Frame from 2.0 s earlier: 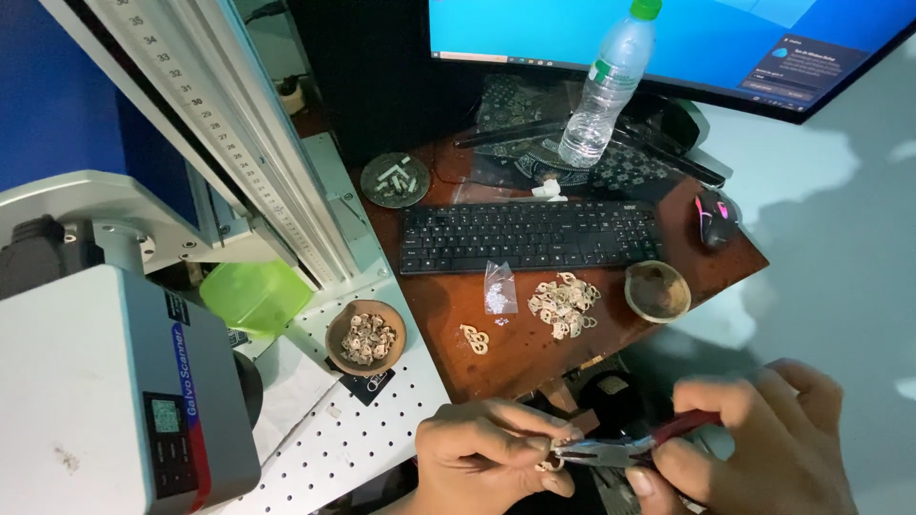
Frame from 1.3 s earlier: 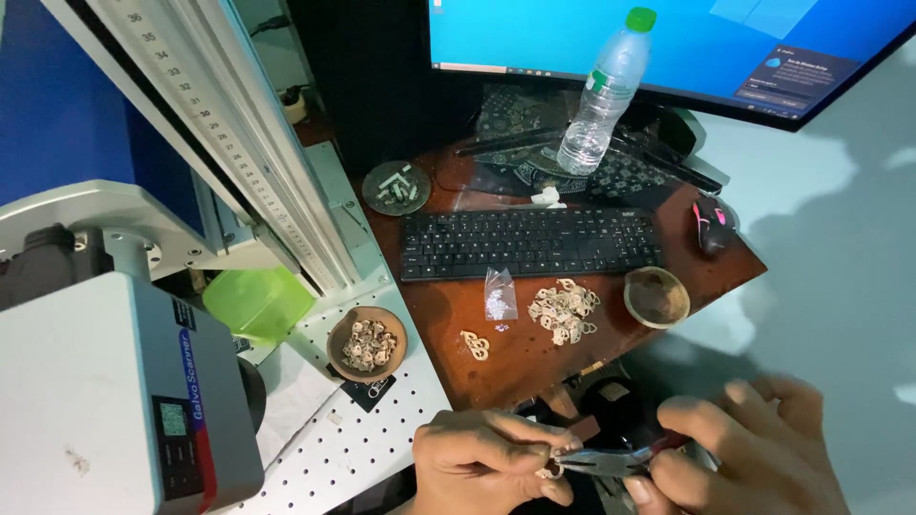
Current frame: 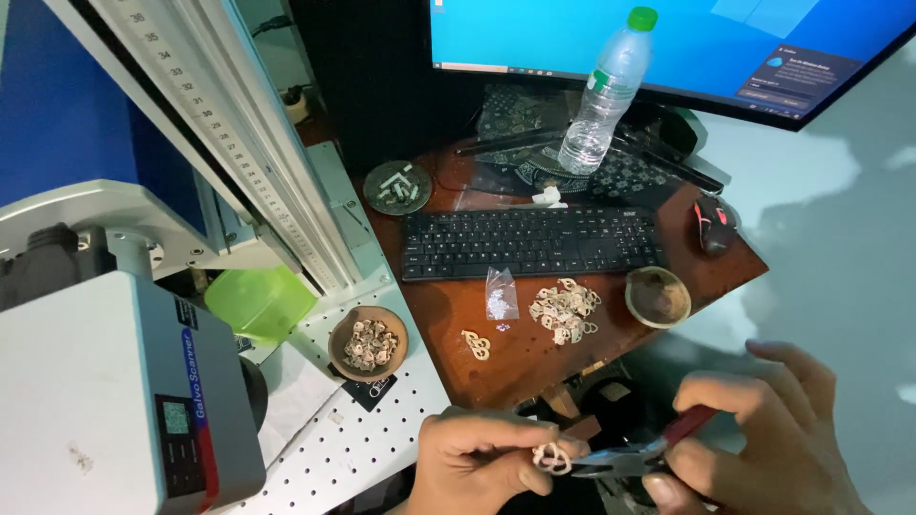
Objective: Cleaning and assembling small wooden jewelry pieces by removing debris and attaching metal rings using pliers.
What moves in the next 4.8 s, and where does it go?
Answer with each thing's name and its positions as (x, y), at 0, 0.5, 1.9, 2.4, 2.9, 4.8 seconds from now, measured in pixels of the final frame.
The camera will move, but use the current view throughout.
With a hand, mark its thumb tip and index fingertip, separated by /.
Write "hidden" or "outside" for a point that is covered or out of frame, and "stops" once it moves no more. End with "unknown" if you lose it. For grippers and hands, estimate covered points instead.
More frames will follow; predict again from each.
red-handled needle-nose pliers: (640, 459) (633, 460) (632, 489) (630, 481) (602, 444) (559, 430)
small wooden cutout pendant: (552, 458) (553, 458) (559, 485) (562, 484) (545, 420) (528, 396)
left hand: (541, 464)/(547, 421) (547, 465)/(558, 431) (550, 479)/(575, 455) (554, 485)/(576, 448) (537, 421)/(533, 361) (536, 409)/(506, 343)
right hand: (654, 462)/(686, 478) (642, 471)/(680, 481) (665, 499)/outside outside/(676, 491) (607, 462)/(593, 474) (587, 460)/(563, 454)

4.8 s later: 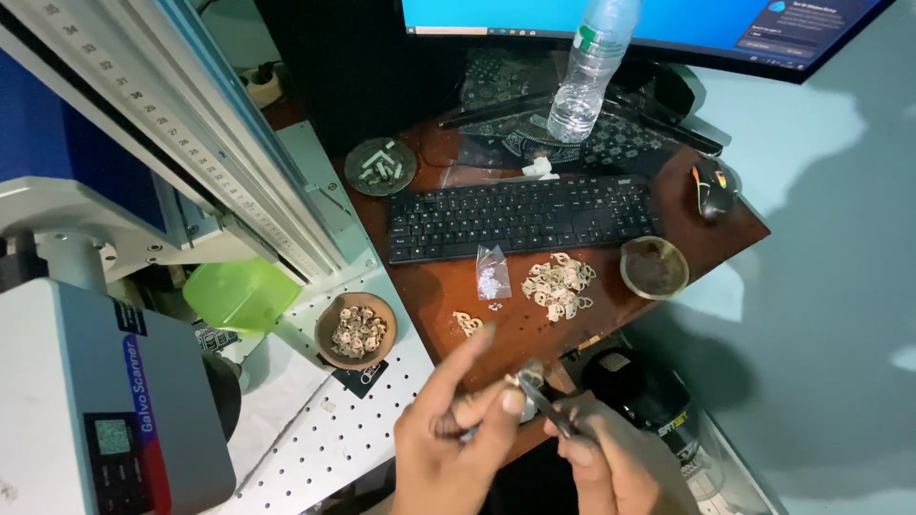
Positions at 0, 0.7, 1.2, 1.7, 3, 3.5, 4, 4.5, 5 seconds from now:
red-handled needle-nose pliers: (552, 413) (556, 300) (532, 318) (494, 344) (484, 345) stops
small wooden cutout pendant: (515, 383) hidden hidden hidden hidden hidden (464, 306) stops
teardrop wooden cutout pendant: (472, 328) hidden hidden hidden (474, 297) (483, 292) (502, 324) (528, 393) (540, 410)
left hand: (523, 397)/(492, 328) (493, 335)/(495, 315) (468, 339)/(475, 338) (473, 310)/(472, 301) (478, 303)/(475, 291) (479, 310)/(479, 285) (493, 345)/(491, 317) (523, 420)/(526, 389) (535, 441)/(533, 403)
right hand: (582, 441)/(560, 435) (541, 318)/(551, 321) (527, 341)/(549, 357) (492, 356)/(510, 359) (498, 316)/(500, 314) (491, 311)/(506, 315) (530, 310)/(541, 296) (556, 399)/(592, 419) (559, 420)/(606, 434)

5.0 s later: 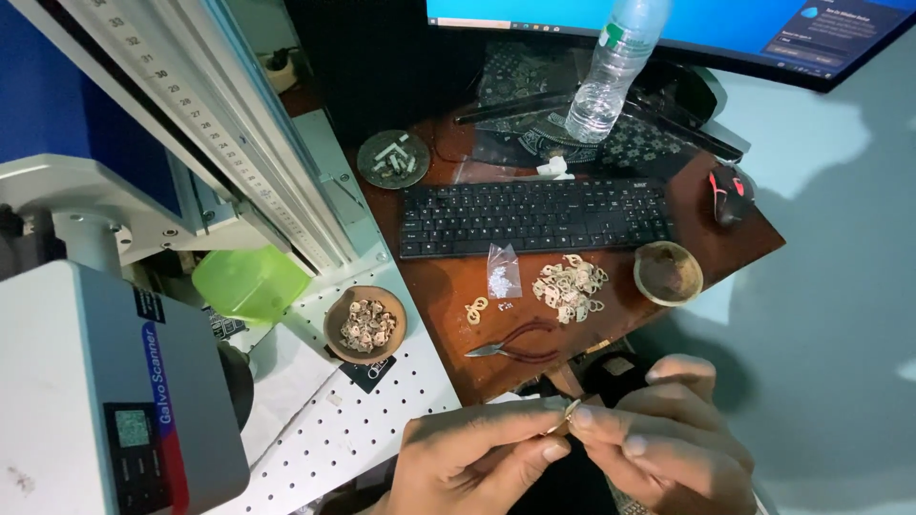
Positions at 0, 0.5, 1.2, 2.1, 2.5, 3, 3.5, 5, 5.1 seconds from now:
teardrop wooden cutout pendant: (565, 415) (565, 418) (573, 421) (562, 455) (558, 458) (565, 470) hidden (541, 449) (541, 449)
left hand: (559, 447)/(559, 408) (560, 453)/(558, 417) (561, 455)/(565, 423) (569, 473)/(578, 425) (550, 470)/(562, 438) (557, 480)/(575, 452) (574, 489)/(592, 456) (547, 477)/(525, 424) (548, 474)/(522, 431)
right hand: (580, 425)/(634, 443) (590, 418)/(628, 439) (585, 418)/(643, 424) (575, 445)/(580, 395) (571, 451)/(579, 398) (577, 454)/(578, 401) (571, 452)/(577, 403) (533, 370)/(534, 347) (532, 369)/(532, 351)

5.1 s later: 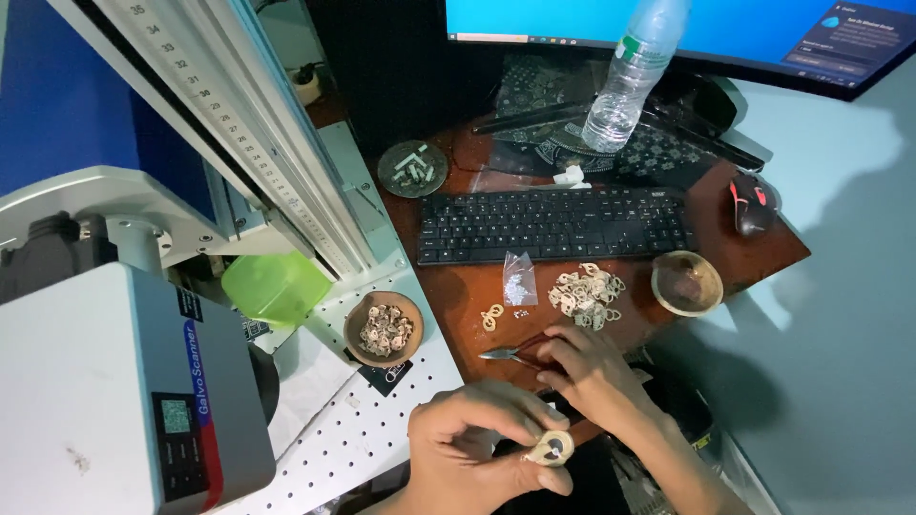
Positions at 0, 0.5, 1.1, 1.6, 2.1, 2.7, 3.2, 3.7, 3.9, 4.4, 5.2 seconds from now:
red-handled needle-nose pliers: (520, 352) (570, 344) (650, 450) (648, 449) (650, 457) (648, 468) (654, 464) (664, 475) (670, 483) (676, 488) (652, 476)
teardrop wooden cutout pendant: (551, 448) (554, 452) (563, 457) (564, 461) (562, 465) (558, 460) (562, 467) (577, 483) (576, 482) (572, 478) (567, 473)
left hand: (557, 472)/(532, 429) (567, 478)/(534, 435) (577, 477)/(544, 445) (583, 480)/(551, 445) (586, 478)/(551, 451) (572, 476)/(548, 448) (586, 481)/(554, 459) (591, 502)/(572, 467) (587, 507)/(584, 473) (587, 508)/(595, 488) (569, 500)/(573, 455)
right hand: (546, 375)/(546, 356) (579, 360)/(555, 354) (676, 452)/(676, 458) (675, 463)/(698, 463) (671, 474)/(702, 475) (645, 487)/(697, 497) (656, 487)/(702, 485) (678, 500)/(714, 489) (682, 508)/(725, 496) (693, 502)/(739, 501) (671, 474)/(706, 478)

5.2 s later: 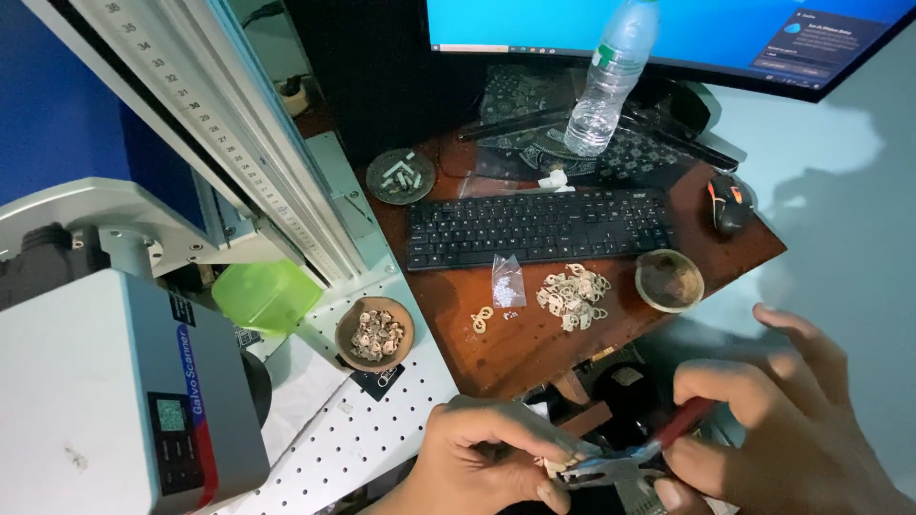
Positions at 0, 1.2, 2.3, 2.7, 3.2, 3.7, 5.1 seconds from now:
red-handled needle-nose pliers: (637, 465) (630, 466) (633, 479) (616, 425) (593, 395) (593, 398) (594, 390)
teardrop wooden cutout pendant: (555, 465) (543, 468) (549, 493) (538, 454) (562, 485) (562, 489) (566, 448)
left hand: (558, 490)/(561, 447) (541, 481)/(545, 445) (539, 499)/(543, 466) (541, 479)/(520, 443) (553, 492)/(550, 479) (548, 488)/(549, 494) (555, 468)/(553, 483)
right hand: (656, 464)/(690, 467) (640, 488)/(676, 465) (654, 513)/(667, 471) (590, 481)/(588, 473) (577, 475)/(641, 469) (572, 479)/(556, 417) (571, 435)/(575, 440)

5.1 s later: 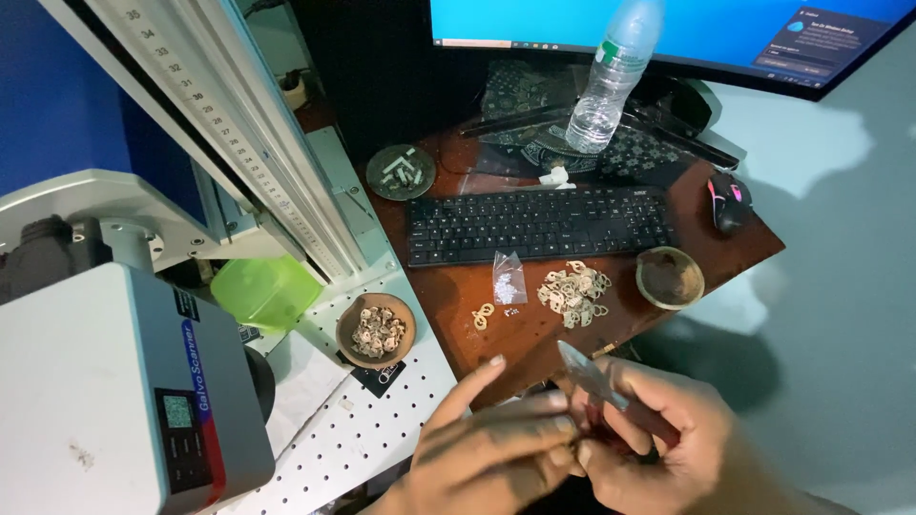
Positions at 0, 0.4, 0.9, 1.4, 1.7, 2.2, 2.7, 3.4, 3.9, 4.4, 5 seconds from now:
red-handled needle-nose pliers: (603, 389) (615, 390) (611, 389) (612, 394) (613, 399) (610, 400) (611, 402) (618, 399) (614, 376) (616, 380) (620, 385)
teardrop wooden cutout pendant: (575, 448) (574, 468) (578, 474) (581, 477) (580, 481) (579, 481) (580, 483) (573, 480) (575, 465) (578, 472) (578, 473)
left hand: (567, 468)/(564, 483) (574, 469)/(563, 462) (563, 483)/(575, 475) (567, 486)/(577, 477) (552, 489)/(577, 484) (547, 489)/(575, 483) (547, 490)/(572, 481) (562, 491)/(568, 479) (571, 474)/(562, 459) (568, 484)/(566, 470) (566, 480)/(567, 473)
right hand: (580, 434)/(583, 439) (580, 466)/(585, 447) (584, 467)/(582, 444) (586, 471)/(582, 448) (587, 478)/(588, 451) (584, 476)/(590, 458) (586, 480)/(584, 458) (582, 477)/(603, 473) (584, 459)/(610, 460) (584, 467)/(642, 468) (588, 468)/(659, 468)

